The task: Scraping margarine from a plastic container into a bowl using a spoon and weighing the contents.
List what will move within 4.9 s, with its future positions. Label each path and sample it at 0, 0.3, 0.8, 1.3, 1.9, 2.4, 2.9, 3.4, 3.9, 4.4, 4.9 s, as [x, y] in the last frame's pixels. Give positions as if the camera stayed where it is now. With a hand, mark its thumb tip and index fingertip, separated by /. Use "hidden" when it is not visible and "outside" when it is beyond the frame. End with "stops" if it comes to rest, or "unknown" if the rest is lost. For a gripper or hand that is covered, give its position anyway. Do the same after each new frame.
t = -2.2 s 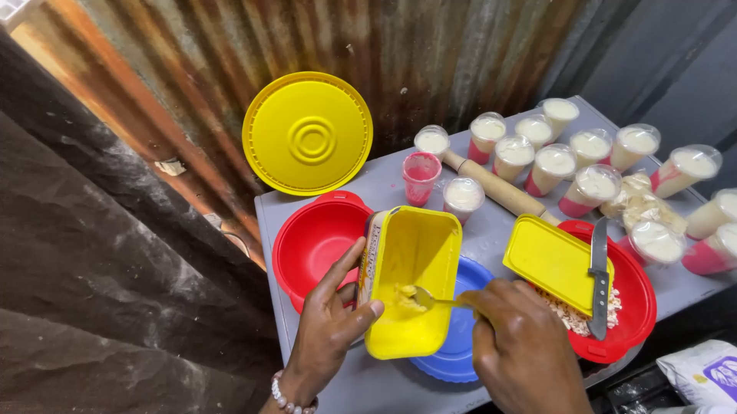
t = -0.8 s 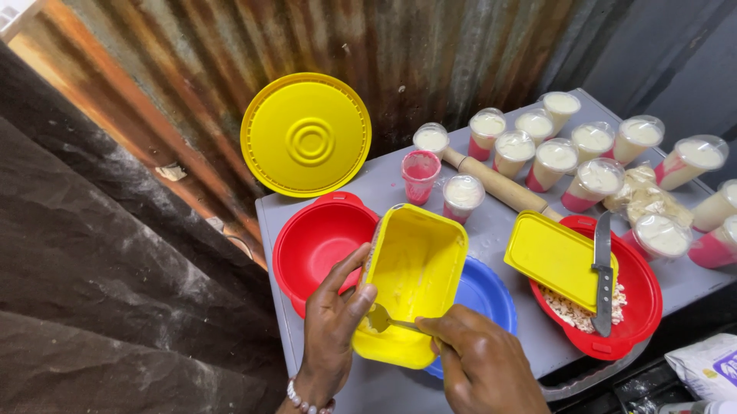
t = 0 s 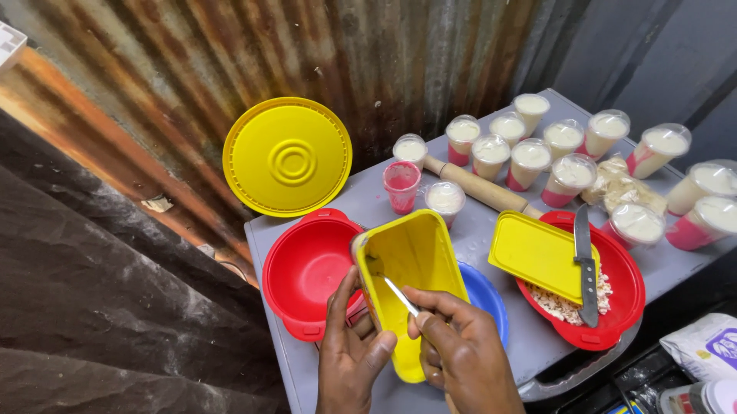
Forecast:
yellow plastic margarine tub: [409, 282] [399, 284] [400, 290] [400, 291] [416, 304] [425, 310] [417, 307] [434, 326] [422, 323] [424, 319] [411, 316]
metal spoon: [401, 297] [408, 279] [451, 280] [469, 280] [462, 268] [443, 269] [454, 255] [464, 256] [476, 266] [441, 266] [464, 257]
left hand: [394, 333]/[354, 270] [388, 332]/[339, 265] [393, 330]/[330, 255] [399, 332]/[334, 256] [403, 333]/[351, 262] [401, 334]/[359, 262] [384, 333]/[357, 257] [395, 351]/[382, 273] [375, 340]/[372, 265] [388, 345]/[371, 263] [366, 336]/[358, 262]
right hand: [417, 314]/[401, 293] [426, 307]/[412, 283] [470, 278]/[453, 271] [489, 277]/[474, 272] [480, 279]/[462, 263] [454, 276]/[435, 267] [463, 260]/[447, 252] [476, 255]/[460, 248] [497, 263]/[475, 256] [450, 257]/[441, 259] [477, 256]/[460, 253]

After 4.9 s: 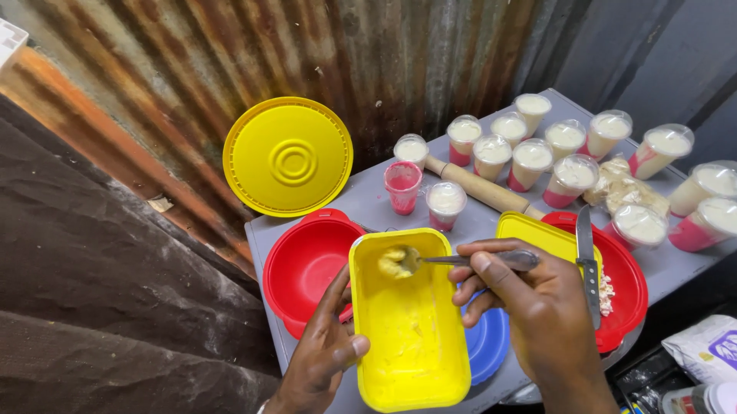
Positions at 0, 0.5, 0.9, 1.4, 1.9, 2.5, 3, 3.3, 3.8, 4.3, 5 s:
yellow plastic margarine tub: [409, 320] [402, 316] [403, 308] [401, 305] [401, 302] [397, 297] [392, 295] [394, 295] [390, 295] [369, 274] [356, 272]
metal spoon: [463, 260] [423, 284] [439, 284] [452, 276] [433, 307] [431, 318] [444, 302] [445, 299] [438, 313] [432, 306] [418, 298]
left hand: [363, 340]/[356, 264] [363, 334]/[357, 261] [364, 325]/[355, 253] [366, 321]/[350, 253] [368, 320]/[353, 250] [367, 315]/[350, 248] [359, 317]/[340, 249] [360, 321]/[340, 250] [364, 324]/[330, 249] [368, 319]/[295, 256] [385, 333]/[314, 284]
right hand: [476, 259]/[459, 255] [432, 281]/[417, 281] [453, 287]/[434, 285] [467, 283]/[448, 276] [447, 310]/[433, 307] [438, 314]/[427, 323] [457, 293]/[445, 300] [457, 288]/[445, 296] [454, 304]/[440, 312] [445, 315]/[436, 314] [423, 310]/[416, 300]

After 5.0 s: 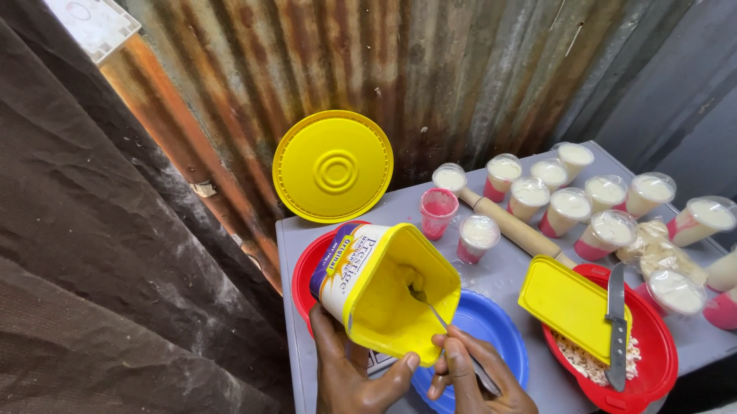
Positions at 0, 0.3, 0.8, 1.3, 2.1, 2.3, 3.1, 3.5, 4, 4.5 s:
yellow plastic margarine tub: [389, 292] [395, 292] [398, 297] [408, 303] [397, 296] [396, 300] [390, 317] [386, 323] [382, 326] [380, 318]
metal spoon: [447, 329] [437, 323] [441, 313] [445, 297] [431, 297] [421, 308] [416, 293] [394, 311] [392, 280] [364, 336]
left hand: [411, 357]/[346, 296] [417, 361]/[361, 300] [417, 363]/[359, 307] [424, 366]/[376, 304] [384, 338]/[355, 261] [374, 335]/[346, 266] [349, 330]/[349, 271] [346, 330]/[359, 276] [343, 325]/[366, 286] [341, 318]/[369, 289]
right hand: [451, 341]/[445, 330] [442, 341]/[436, 327] [453, 325]/[450, 310] [453, 312]/[450, 297] [455, 317]/[441, 298] [447, 326]/[433, 312] [445, 311]/[427, 295] [433, 339]/[402, 307] [428, 315]/[401, 279] [410, 380]/[374, 354]

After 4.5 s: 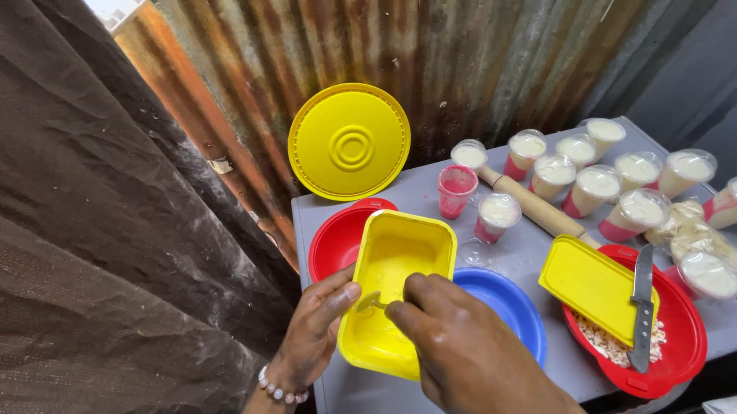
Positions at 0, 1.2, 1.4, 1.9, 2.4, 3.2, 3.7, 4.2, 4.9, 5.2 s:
yellow plastic margarine tub: [397, 287] [407, 304] [410, 303] [407, 299] [401, 301] [397, 301] [304, 268] [245, 279] [259, 259] [285, 251]
metal spoon: [381, 305] [396, 320] [389, 330] [384, 334] [411, 282] [429, 274] [458, 225] [476, 221] [420, 247] [436, 257]
left hand: [358, 286]/[386, 260] [368, 290]/[390, 258] [372, 289]/[394, 260] [374, 285]/[382, 253] [366, 282]/[377, 255] [360, 284]/[371, 254] [261, 272]/[289, 234] [205, 291]/[227, 261] [221, 266]/[243, 242] [248, 258]/[263, 235]
right hand: [428, 348]/[392, 322] [436, 325]/[411, 321] [427, 344]/[401, 338] [422, 354]/[389, 341] [437, 295]/[420, 284] [449, 285]/[438, 275] [484, 261]/[478, 241] [482, 257]/[468, 249] [440, 275]/[434, 265] [457, 278]/[446, 280]

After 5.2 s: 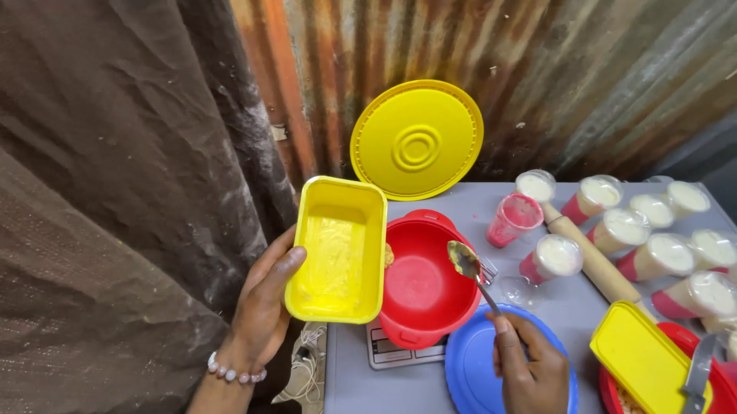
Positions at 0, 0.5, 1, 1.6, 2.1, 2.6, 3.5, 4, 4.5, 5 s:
yellow plastic margarine tub: [336, 250] [341, 255] [393, 293] [409, 311] [423, 305] [413, 288] [404, 259] [411, 268] [424, 283] [425, 282]
metal spoon: [484, 292] [464, 297] [456, 310] [417, 361] [424, 343] [409, 343] [419, 317] [406, 331] [414, 310] [420, 310]
left hand: [302, 251]/[314, 225] [307, 257]/[322, 230] [359, 288]/[364, 234] [380, 307]/[379, 249] [403, 309]/[400, 249] [368, 287]/[371, 238] [361, 282]/[345, 216] [366, 293]/[352, 220] [378, 313]/[376, 240] [388, 323]/[386, 251]
right hand: [502, 322]/[488, 318] [479, 325]/[460, 317] [500, 329]/[486, 310] [432, 372]/[424, 363] [438, 372]/[424, 351] [430, 351]/[419, 346] [449, 328]/[432, 317] [426, 346]/[413, 336] [443, 342]/[426, 325] [450, 341]/[435, 324]

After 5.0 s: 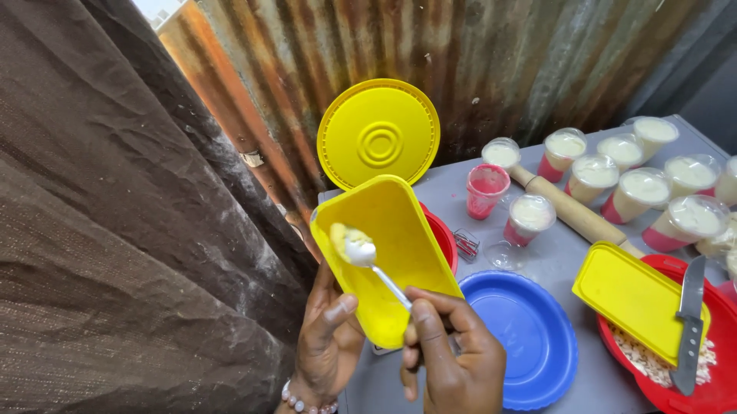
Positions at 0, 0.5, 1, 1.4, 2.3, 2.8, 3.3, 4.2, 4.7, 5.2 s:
yellow plastic margarine tub: [386, 256] [411, 265] [379, 252] [375, 253] [484, 325] outside outside [605, 289] [602, 284] [598, 281]
metal spoon: [390, 284] [393, 276] [402, 264] [371, 257] [529, 307] outside outside [640, 368] [618, 345] [662, 388]
left hand: [353, 297]/[350, 237] [380, 313]/[360, 234] [355, 285]/[328, 217] [336, 283]/[338, 214] [472, 389]/[429, 255] outside/[542, 335] outside/[569, 309] [579, 321]/[534, 229] [572, 317]/[527, 227] [564, 307]/[531, 221]
right hand: [420, 306]/[408, 294] [411, 298]/[403, 286] [411, 286]/[411, 267] [382, 272]/[379, 262] [563, 349]/[551, 322] outside outside [651, 404]/[621, 382] [627, 382]/[600, 362] outside/[660, 402]

